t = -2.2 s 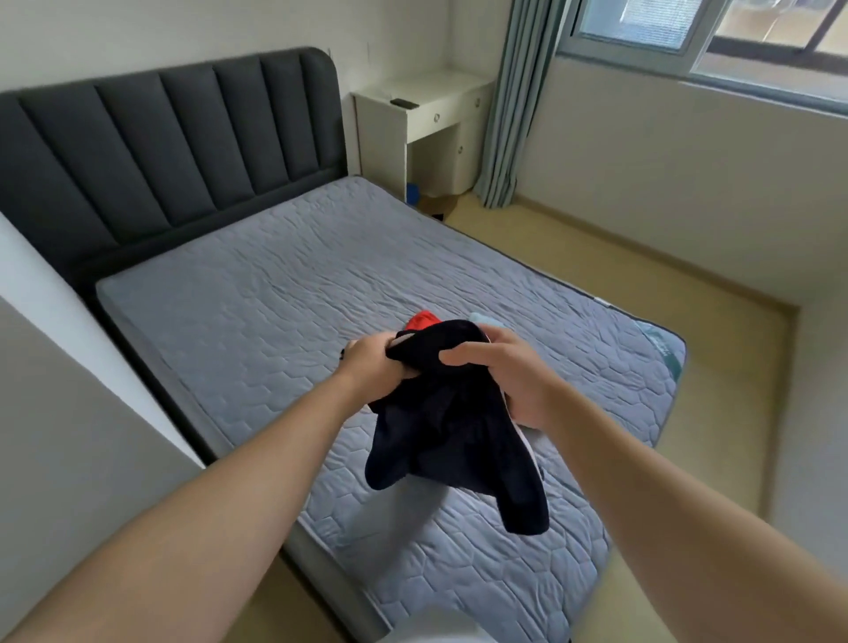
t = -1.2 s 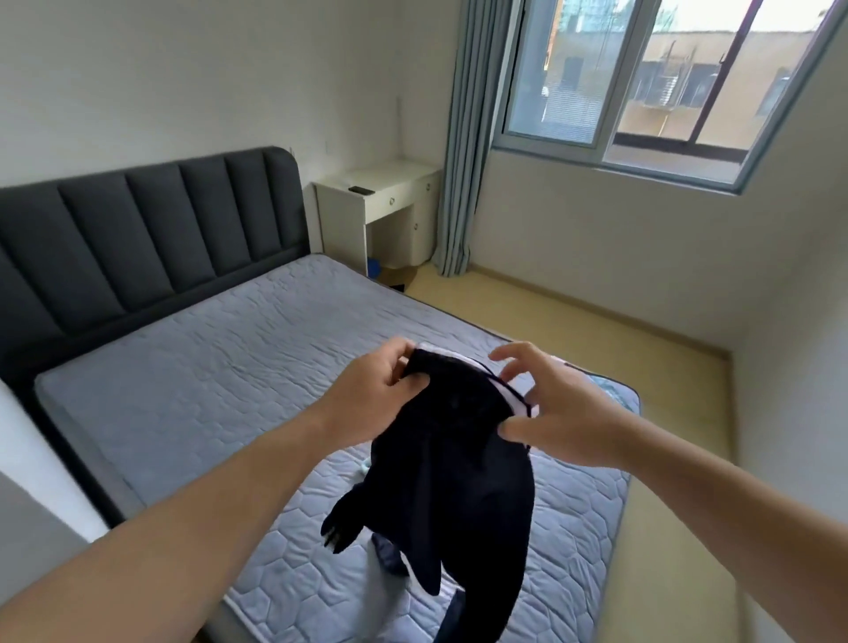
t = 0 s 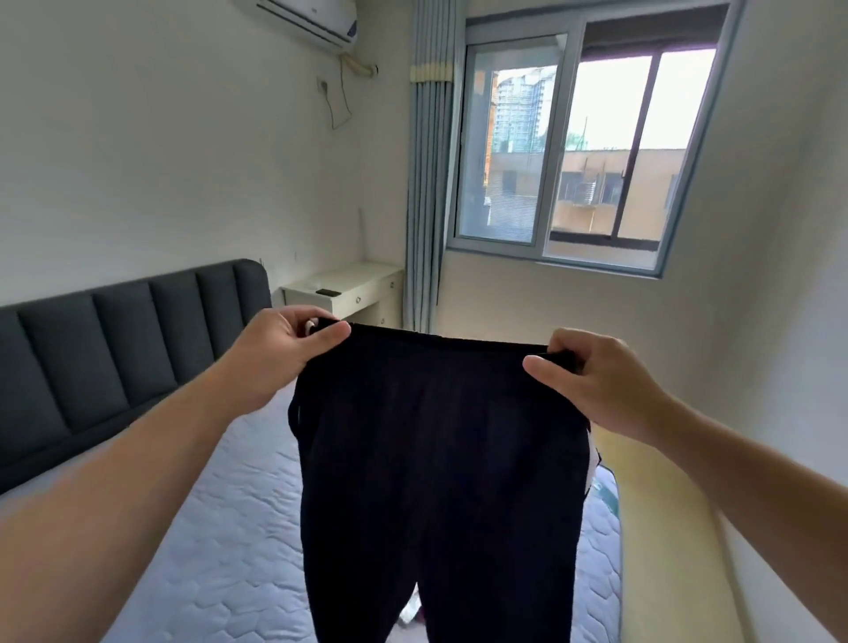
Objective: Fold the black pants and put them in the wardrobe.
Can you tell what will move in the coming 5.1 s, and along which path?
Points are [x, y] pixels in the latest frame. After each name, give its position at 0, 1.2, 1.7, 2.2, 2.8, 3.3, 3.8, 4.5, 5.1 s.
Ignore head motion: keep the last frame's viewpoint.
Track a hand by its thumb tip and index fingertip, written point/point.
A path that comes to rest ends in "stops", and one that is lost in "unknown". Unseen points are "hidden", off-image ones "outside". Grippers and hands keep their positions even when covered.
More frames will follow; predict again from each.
black pants with white side stripes: [440, 497] [447, 463] [428, 476] [472, 490] [474, 494] [490, 502] [600, 487] [665, 445] [611, 451]
left hand: [351, 330]/[350, 331] [402, 256]/[379, 241] [425, 281]/[429, 273] [441, 275]/[458, 286] [452, 321]/[476, 295] [469, 329]/[477, 295] [576, 307]/[570, 284] [630, 324]/[626, 316] [588, 450]/[582, 437]
right hand: [525, 361]/[560, 374] [573, 369]/[473, 386] [462, 381]/[462, 367] [467, 332]/[515, 332] [486, 328]/[541, 328] [525, 340]/[563, 314] [674, 348]/[635, 333] [675, 329]/[676, 319] [634, 462]/[645, 452]

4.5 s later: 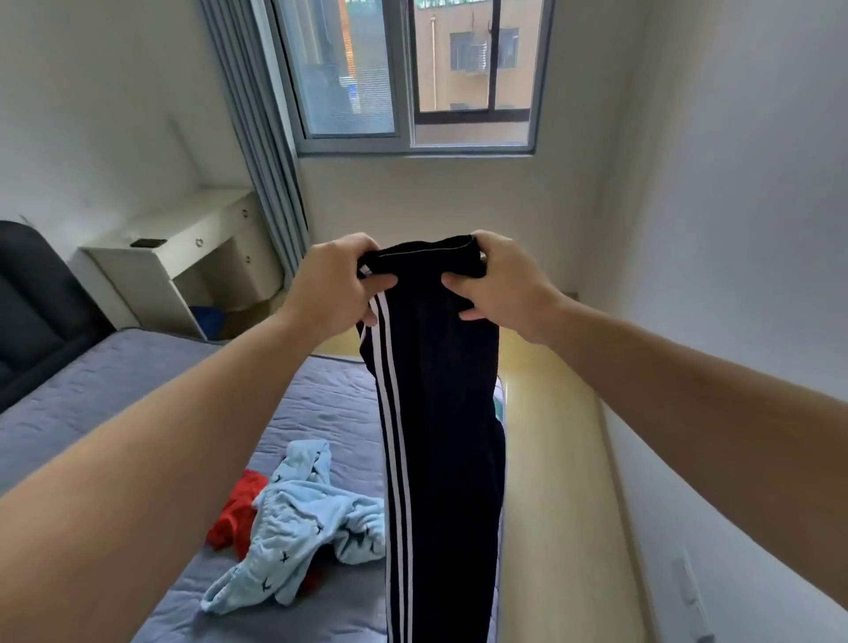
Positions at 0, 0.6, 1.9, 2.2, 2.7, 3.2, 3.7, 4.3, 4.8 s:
black pants with white side stripes: [440, 457] [366, 489] outside outside outside outside outside outside outside
left hand: [390, 280]/[383, 269] [337, 494]/[331, 474] outside outside outside outside outside outside outside
right hand: [445, 279]/[448, 262] [397, 498]/[407, 482] outside outside [472, 566]/[476, 576] [484, 560]/[487, 565] [481, 574]/[499, 569] outside outside

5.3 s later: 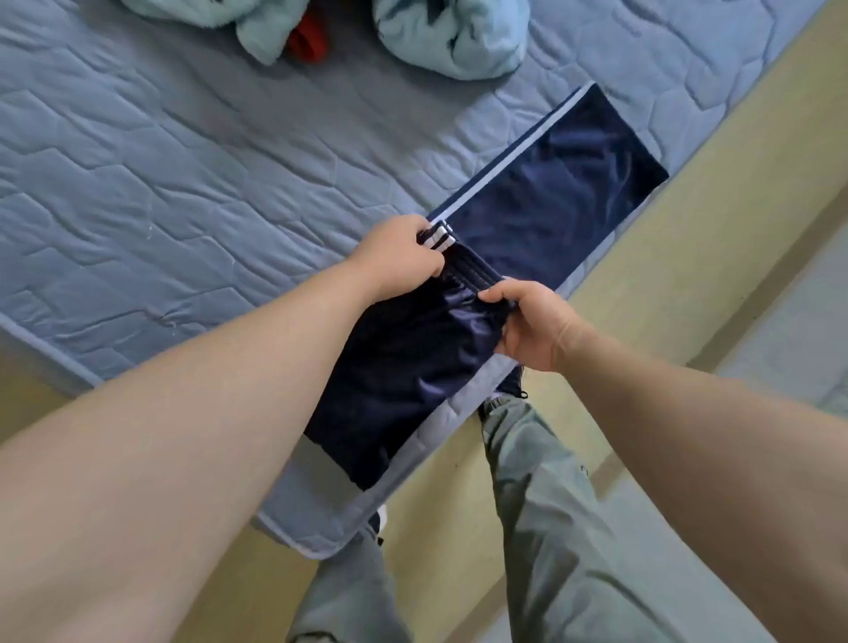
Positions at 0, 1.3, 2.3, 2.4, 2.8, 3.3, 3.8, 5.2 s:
black pants with white side stripes: [457, 298] [512, 250] [544, 248] [526, 261] [513, 264] [517, 241] [493, 264] [434, 300]
left hand: [436, 268]/[431, 260] [593, 130]/[596, 107] [576, 147]/[580, 115] [561, 197]/[555, 169] [576, 211]/[555, 133] [546, 286]/[504, 190] [383, 231]/[434, 245] [386, 305]/[376, 306]
right hand: [478, 307]/[467, 288] [620, 161]/[631, 153] [645, 168]/[645, 170] [646, 163]/[639, 152] [604, 145]/[630, 141] [600, 129]/[621, 129] [443, 295]/[471, 271] [419, 363]/[407, 427]

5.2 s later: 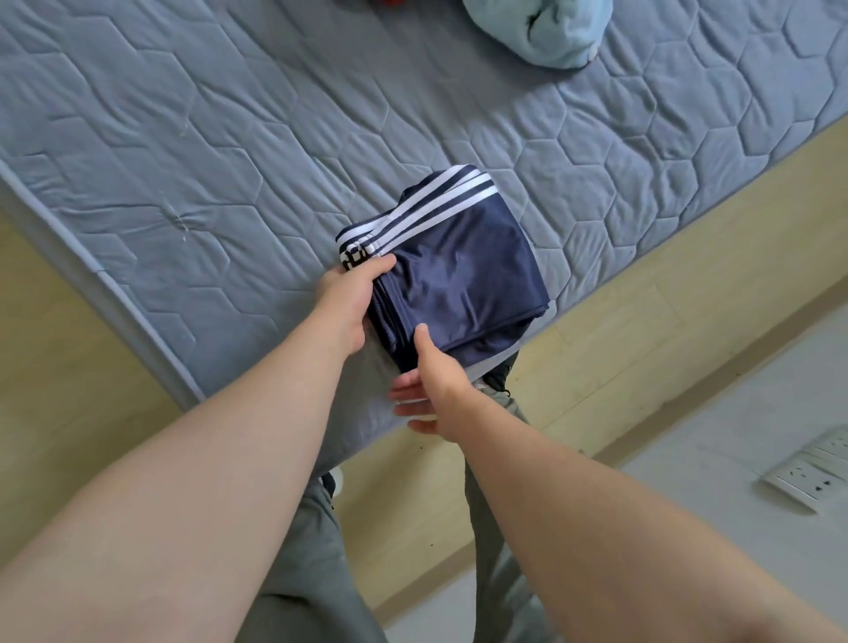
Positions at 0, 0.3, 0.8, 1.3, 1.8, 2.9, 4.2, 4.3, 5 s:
black pants with white side stripes: [448, 269] [346, 300] hidden hidden hidden hidden hidden hidden hidden
left hand: [400, 261]/[388, 262] [329, 268]/[302, 279] unknown
right hand: [418, 327]/[391, 388] [388, 365]/[289, 428] unknown

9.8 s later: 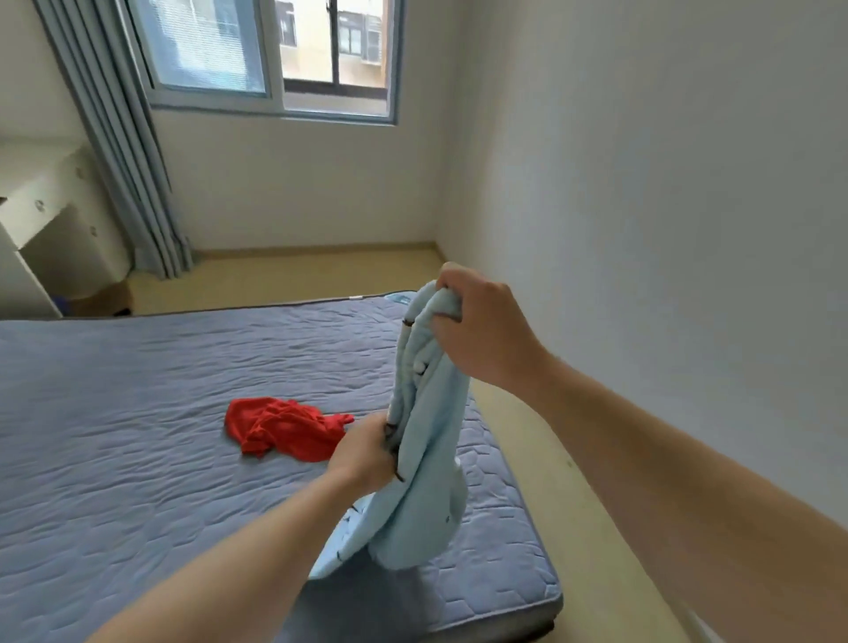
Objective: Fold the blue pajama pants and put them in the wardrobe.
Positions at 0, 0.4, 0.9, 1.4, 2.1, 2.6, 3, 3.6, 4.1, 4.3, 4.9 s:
light blue patterned pajama pants: [421, 444] [450, 420] [445, 387] [443, 351] [448, 363] [435, 370] [426, 381] [461, 385] [461, 382] [447, 374] [435, 362]
left hand: [404, 445]/[408, 443] [380, 339]/[382, 335] [410, 229]/[402, 214] [379, 159]/[369, 143] [392, 176]/[372, 154] [405, 150]/[411, 132] [449, 182]/[456, 167] [450, 229]/[484, 227] [440, 238]/[466, 222] [412, 211]/[462, 197] [378, 174]/[407, 158]
right hand: [449, 313]/[454, 310] [576, 290]/[574, 287] [628, 273]/[601, 261] [622, 210]/[631, 212] [641, 239]/[629, 218] [569, 299]/[535, 310] [524, 286]/[534, 282] [529, 230]/[558, 239] [529, 238]/[568, 246] [537, 308]/[566, 285] [539, 217]/[549, 188]

